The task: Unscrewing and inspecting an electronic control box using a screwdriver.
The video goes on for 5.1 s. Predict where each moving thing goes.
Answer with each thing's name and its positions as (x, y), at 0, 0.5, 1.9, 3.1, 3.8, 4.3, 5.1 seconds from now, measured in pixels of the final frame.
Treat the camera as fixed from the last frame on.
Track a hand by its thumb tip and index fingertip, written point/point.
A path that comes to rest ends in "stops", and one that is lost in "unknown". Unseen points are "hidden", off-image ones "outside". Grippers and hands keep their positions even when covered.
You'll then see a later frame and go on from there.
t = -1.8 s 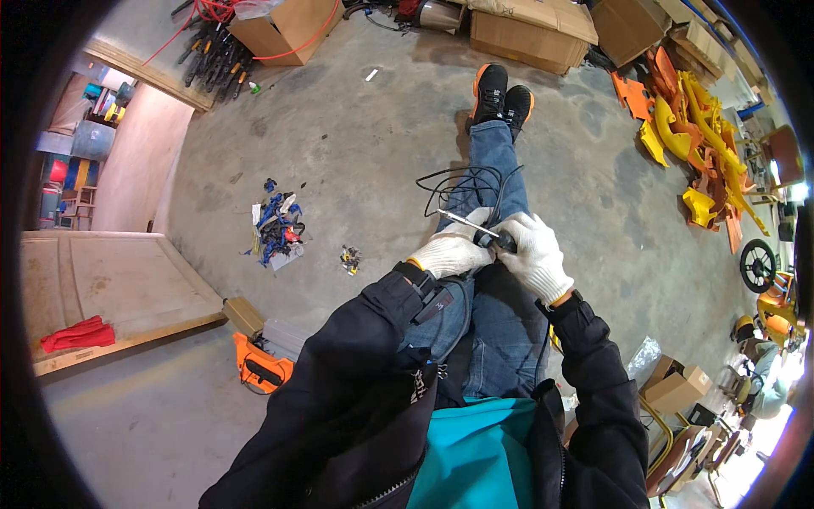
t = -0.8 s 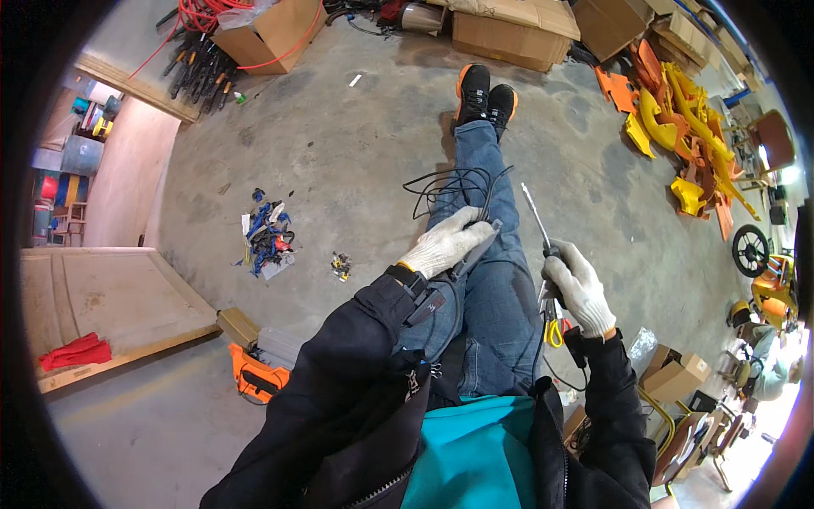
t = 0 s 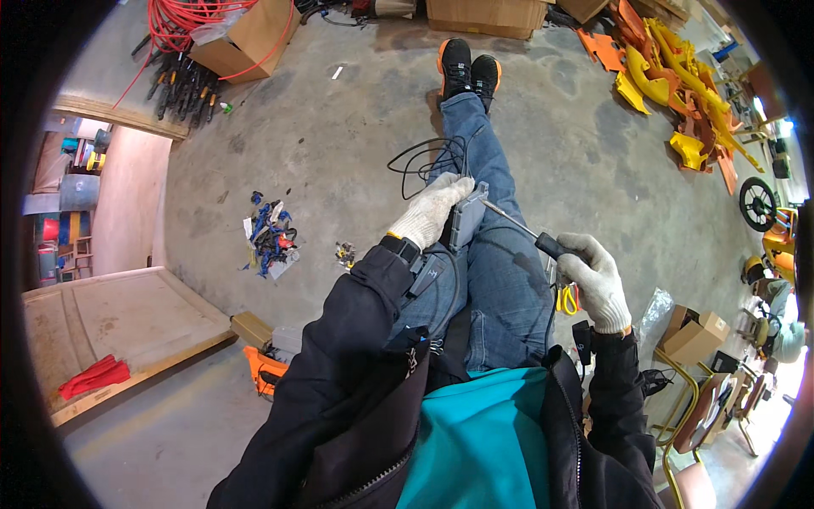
screwdriver with black and red handle: (533, 235) (529, 237) (530, 226) (561, 204) (481, 206) (482, 202) (552, 175)
left hand: (468, 184)/(472, 187) (469, 184)/(472, 186) (466, 183)/(470, 192) (464, 181)/(471, 190) (463, 181)/(472, 195) (468, 193)/(470, 199) (478, 204)/(466, 184)
right hand: (566, 258)/(559, 241) (561, 258)/(554, 244) (572, 241)/(572, 228) (532, 232)/(535, 229) (483, 210)/(477, 196) (483, 211)/(483, 199) (536, 194)/(537, 195)

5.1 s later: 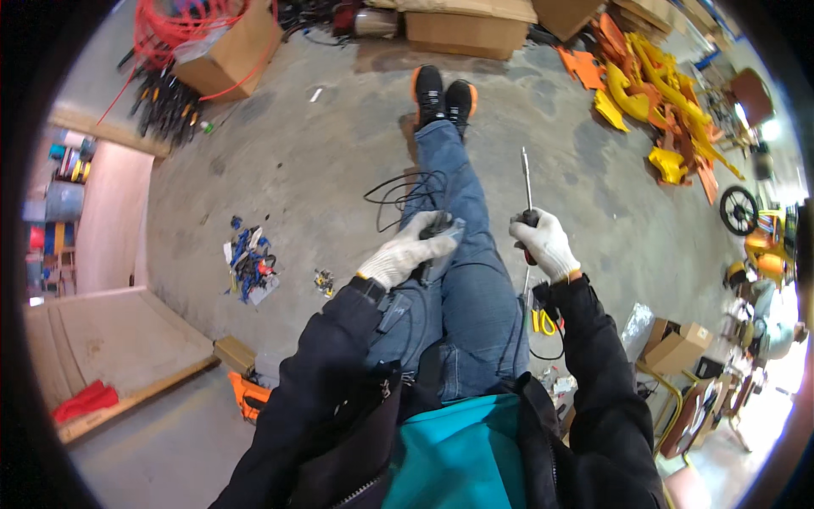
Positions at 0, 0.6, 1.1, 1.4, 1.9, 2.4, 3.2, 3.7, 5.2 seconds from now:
grey control box with black cables: (441, 249) (425, 244) (424, 242) (429, 243) (448, 245) (439, 248) (466, 183) (438, 214) (294, 171)
screwdriver with black and red handle: (529, 206) (508, 237) (500, 243) (514, 238) (554, 217) (563, 257) (571, 251) (573, 256) (562, 235)
left hand: (454, 241)/(443, 218) (422, 239)/(424, 217) (420, 226)/(418, 222) (424, 229)/(425, 220) (457, 256)/(454, 213) (451, 243)/(448, 215) (460, 148)/(475, 145) (410, 185)/(429, 184) (266, 147)/(279, 134)
right hand: (513, 226)/(514, 226) (498, 250)/(500, 256) (488, 254)/(491, 260) (502, 248)/(503, 253) (540, 230)/(543, 222) (563, 280)/(567, 256) (588, 267)/(593, 258) (598, 270)/(598, 263) (606, 245)/(596, 244)

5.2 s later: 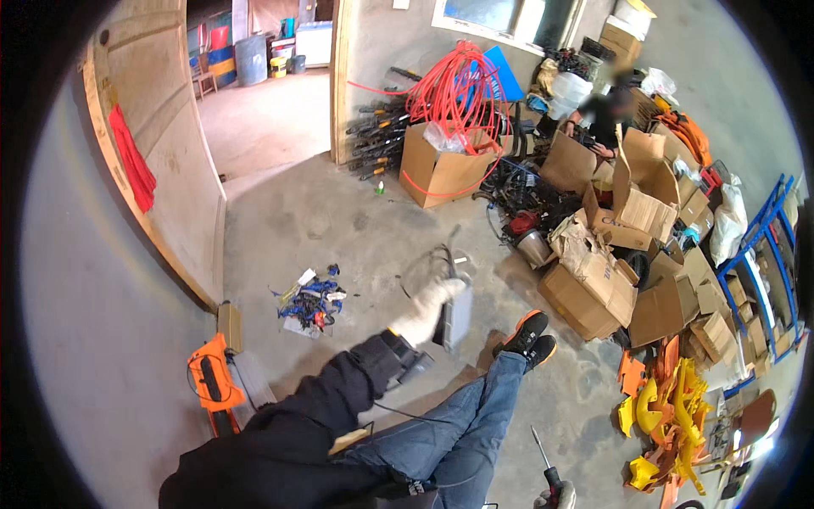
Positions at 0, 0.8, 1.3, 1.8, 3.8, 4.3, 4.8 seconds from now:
grey control box with black cables: (454, 314) (483, 422) (481, 436) (479, 440) (333, 94) (383, 103) (432, 116)
screwdriver with black and red handle: (548, 468) (551, 482) (532, 484) (516, 482) (516, 454) hidden hidden
left hand: (458, 287)/(467, 286) (495, 390)/(503, 395) (499, 418)/(504, 416) (497, 423)/(503, 420) (312, 96)/(331, 64) unknown
right hand: (571, 486)/(564, 484) (575, 507)/(569, 499) (559, 507)/(555, 499) (545, 504)/(542, 496) (544, 477)/(547, 461) (424, 450)/(428, 440) (240, 440)/(248, 432)

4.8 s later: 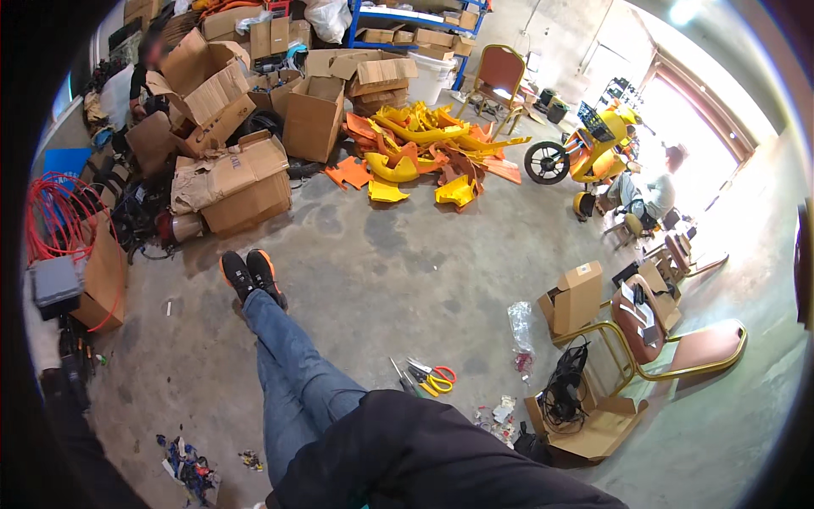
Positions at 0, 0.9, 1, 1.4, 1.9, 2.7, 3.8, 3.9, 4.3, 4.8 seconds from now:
grey control box with black cables: (57, 285) (203, 363) (236, 349) (308, 369) (313, 370) (316, 377) (319, 374) (323, 372) (313, 379) (312, 382)
screwdriver with black and red handle: hidden hidden hidden (378, 338) (361, 358) (354, 365) (352, 363) (356, 364) (347, 369) (343, 370)
left hand: (51, 296)/(44, 269) (165, 352)/(173, 338) (210, 346)/(214, 327) (285, 341)/(297, 339) (298, 349)/(300, 340) (299, 353)/(312, 347) (305, 351)/(313, 342) (307, 350)/(317, 344) (304, 366)/(304, 360) (297, 357)/(303, 355)
right hand: outside (305, 459)/(272, 457) (354, 388)/(309, 374) (415, 324)/(408, 315) (394, 339)/(388, 332) (385, 342)/(380, 339) (377, 325)/(386, 353) (380, 328)/(394, 358) (371, 334)/(388, 364) (366, 347)/(375, 367)

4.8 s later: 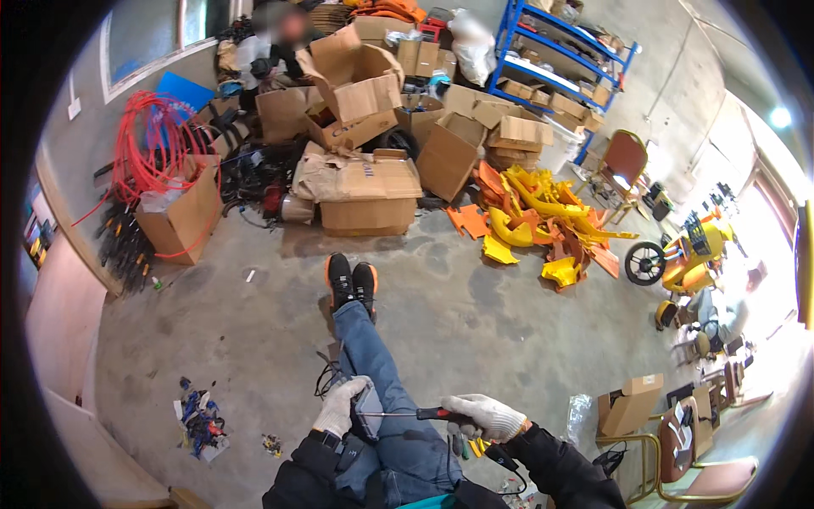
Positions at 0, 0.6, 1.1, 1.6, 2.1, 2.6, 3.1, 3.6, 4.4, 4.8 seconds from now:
grey control box with black cables: (366, 410) (377, 405) (380, 411) (374, 409) (380, 407) (385, 413) (387, 408) (358, 414) stops
left hand: (360, 381)/(367, 381) (378, 377)/(389, 376) (383, 384)/(391, 381) (371, 377)/(385, 380) (378, 376)/(390, 378) (385, 383)/(398, 385) (388, 381)/(395, 382) (357, 391)/(367, 384) stops
right hand: (447, 400)/(446, 420) (462, 401)/(461, 417) (466, 420)/(464, 423) (455, 415)/(446, 414) (455, 419)/(449, 412) (448, 412)/(456, 430) (447, 413)/(453, 427) (428, 422)/(431, 431) (428, 424)/(437, 438) (428, 425)/(438, 438)

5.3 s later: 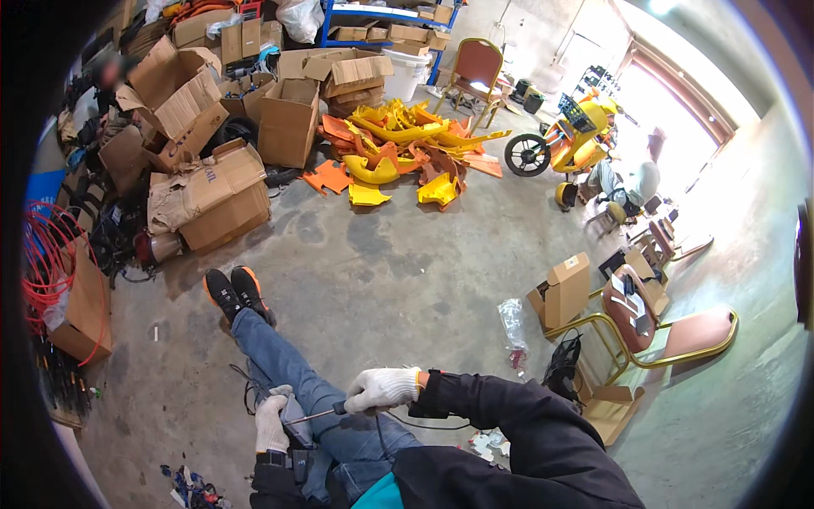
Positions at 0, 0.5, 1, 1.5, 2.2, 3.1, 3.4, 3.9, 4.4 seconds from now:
grey control box with black cables: (294, 417) (310, 414) (316, 416) (306, 415) (305, 420) stops
screwdriver with black and red handle: (332, 411) (348, 411) (349, 414) (345, 399) (343, 404) (343, 407) (339, 405) stops
left hand: (282, 400)/(288, 390) (301, 393)/(305, 385) (305, 397)/(312, 389) (290, 387)/(299, 385) (289, 397)/(297, 389) (292, 402)/(297, 391) stops
right hand: (348, 408)/(365, 416) (366, 410)/(373, 415) (364, 407)/(367, 411) (365, 387)/(359, 379) (371, 405)/(351, 390) (362, 398)/(360, 403) (369, 402)/(348, 391) (356, 377)/(357, 387) (368, 395)/(346, 386)

